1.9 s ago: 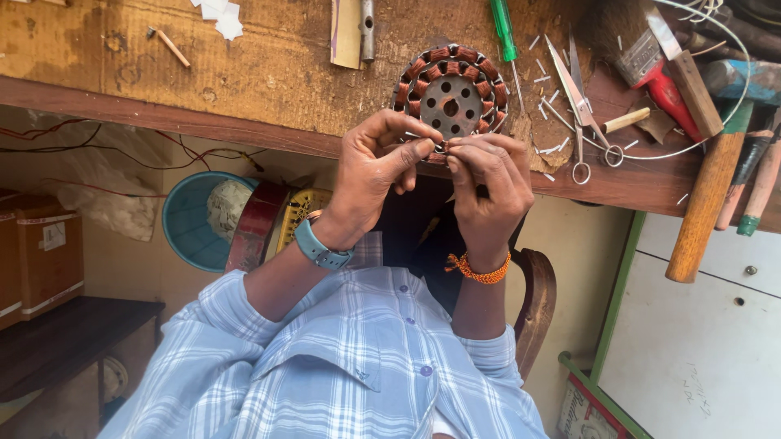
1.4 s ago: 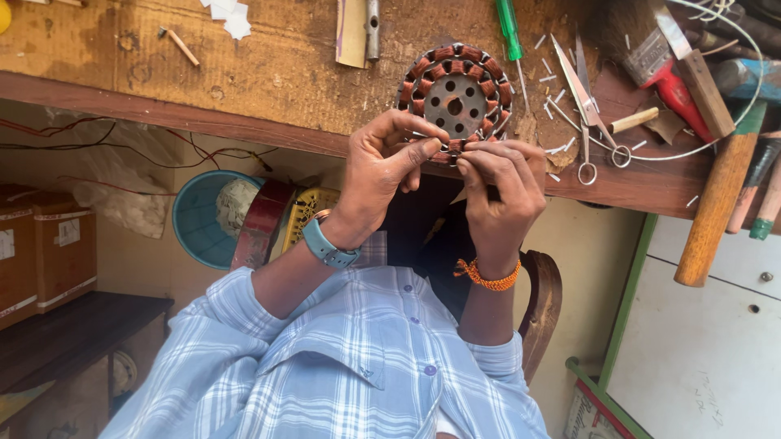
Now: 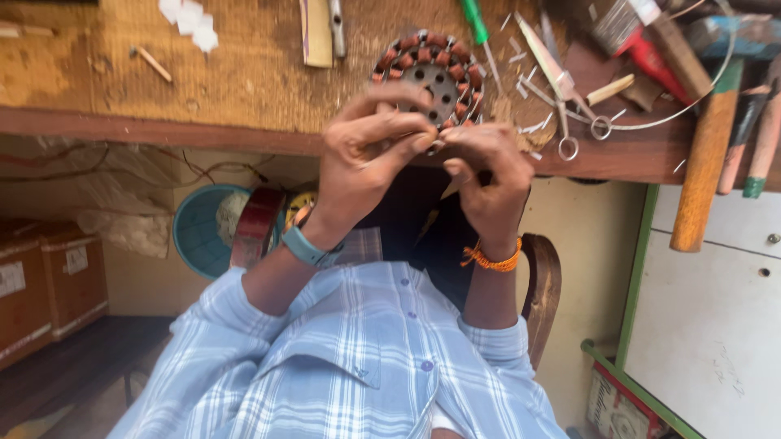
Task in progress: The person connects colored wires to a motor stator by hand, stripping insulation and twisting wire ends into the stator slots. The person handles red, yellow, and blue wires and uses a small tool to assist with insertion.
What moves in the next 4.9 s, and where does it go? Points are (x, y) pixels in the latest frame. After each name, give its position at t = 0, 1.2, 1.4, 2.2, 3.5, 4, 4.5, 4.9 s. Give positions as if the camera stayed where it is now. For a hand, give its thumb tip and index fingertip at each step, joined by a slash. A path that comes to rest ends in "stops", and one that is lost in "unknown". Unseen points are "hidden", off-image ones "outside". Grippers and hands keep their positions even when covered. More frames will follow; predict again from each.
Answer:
round motor stator with copper coils: (427, 88) (430, 93) (430, 93) (415, 98) (427, 94) stops
left hand: (427, 138)/(433, 127) (396, 112)/(381, 71) (434, 181)/(425, 61) (389, 169)/(450, 62) (468, 140)/(469, 113) (463, 129)/(463, 116) (462, 129)/(461, 118) (464, 132)/(458, 122)
right hand: (439, 155)/(453, 137) (489, 99)/(492, 68) (520, 85)/(522, 51) (492, 109)/(494, 86) (480, 110)/(472, 119) (478, 108)/(471, 119) (481, 110)/(475, 123) (481, 112)/(476, 126)

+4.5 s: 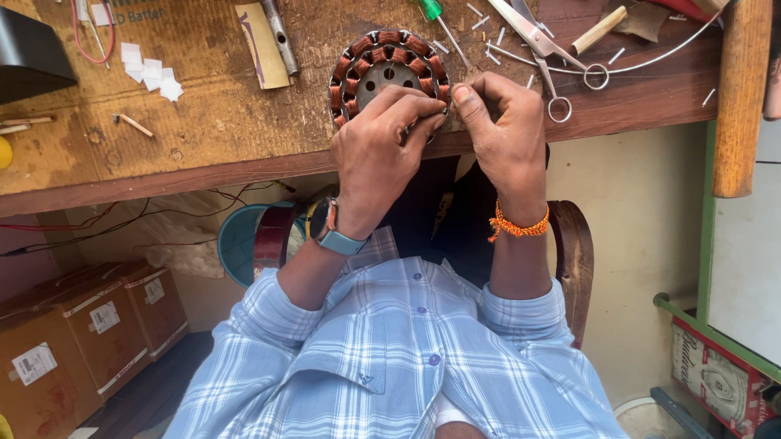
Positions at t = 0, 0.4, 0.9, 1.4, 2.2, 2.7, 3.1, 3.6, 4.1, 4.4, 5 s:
left hand: (439, 114)/(436, 103) (443, 117)/(434, 108) (437, 116)/(435, 109) (442, 117)/(438, 112) (443, 127)/(444, 116) (440, 126)/(446, 119) (440, 123)/(443, 115) stops
right hand: (458, 88)/(457, 102) (457, 91)/(459, 105) (460, 98)/(461, 100) (488, 155)/(506, 148) (472, 114)/(468, 123) (484, 97)/(488, 92) (468, 115)/(474, 109) (470, 107)/(466, 107) (489, 78)/(488, 69) (477, 117)/(459, 107) (478, 87)/(471, 84)

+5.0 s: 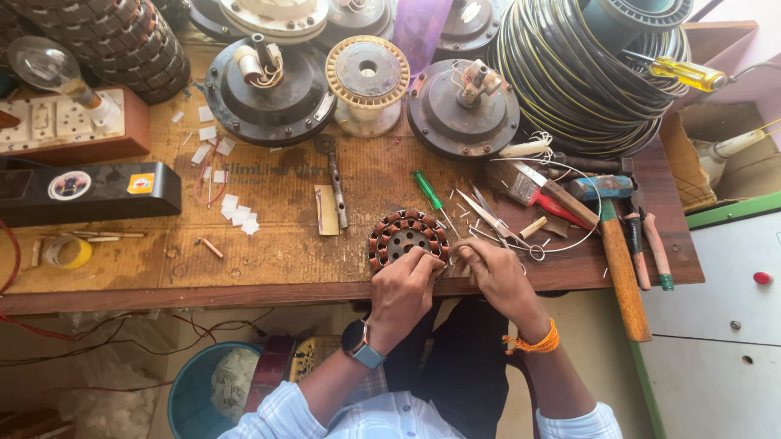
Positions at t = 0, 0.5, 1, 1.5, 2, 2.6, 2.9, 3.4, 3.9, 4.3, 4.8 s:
right hand: (462, 252)/(455, 250) (456, 277)/(450, 265) (457, 254)/(455, 256) (456, 277)/(450, 264) (447, 266)/(453, 263) (454, 258)/(457, 251) (461, 263)/(467, 263) (476, 267)/(468, 250) (470, 280)/(449, 273) (464, 271)/(454, 269) (450, 262)/(454, 266)

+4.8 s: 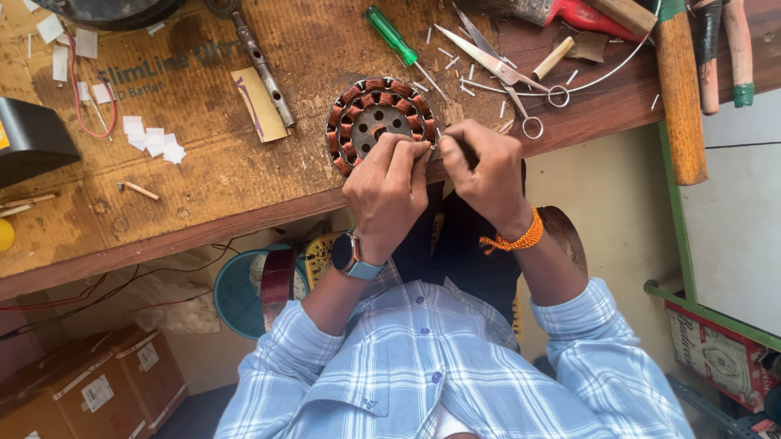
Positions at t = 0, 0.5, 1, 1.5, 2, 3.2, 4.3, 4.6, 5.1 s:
round motor stator with copper coils: (381, 128) (381, 128) (381, 128) (381, 128) (381, 128) (381, 128) (382, 145) (381, 143) (383, 131)
left hand: (426, 150)/(419, 149) (429, 150)/(423, 149) (426, 151)/(423, 150) (422, 153)/(424, 148) (423, 156)/(423, 151) (423, 152)/(423, 149) (402, 185)/(429, 175) (362, 189)/(386, 172) (440, 198)/(449, 195)
right hand: (442, 134)/(448, 137) (452, 143)/(443, 141) (443, 138)/(451, 164) (449, 153)/(439, 146) (448, 147)/(452, 161) (448, 144)/(452, 151) (487, 83)/(485, 95) (476, 83)/(477, 92) (491, 84)/(487, 88)

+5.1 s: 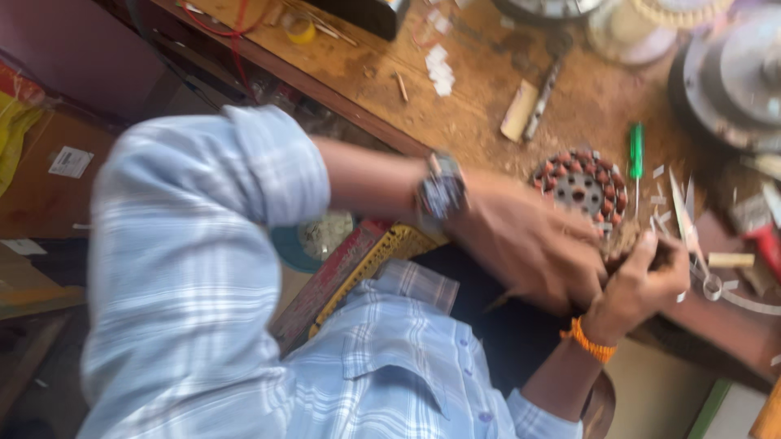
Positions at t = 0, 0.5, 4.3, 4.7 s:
left hand: (574, 270)/(585, 273) (672, 208)/(700, 202) unknown
right hand: (655, 240)/(648, 241) (674, 233)/(673, 232) (596, 150)/(634, 123) (609, 163)/(676, 86)

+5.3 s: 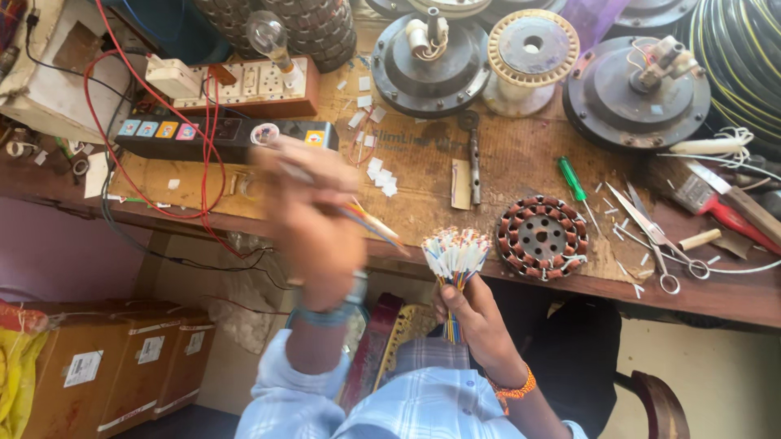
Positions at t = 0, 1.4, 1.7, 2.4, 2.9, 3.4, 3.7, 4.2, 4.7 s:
large bundle of colored wires with white sleeves: (454, 271) (24, 84) hidden hidden hidden hidden hidden hidden hidden
small bunch of red, yellow and blue wires: (361, 217) hidden (109, 154) (478, 325) (483, 334) (531, 354) (514, 355) (519, 358) (485, 321)
right hand: (448, 288)/(437, 282) (489, 314)/(480, 300) (495, 336)/(484, 324) (496, 354)/(507, 323) (518, 362)/(516, 352) (523, 353)/(529, 341) (518, 361)/(519, 353) (525, 361)/(522, 357) (553, 370)/(545, 366)

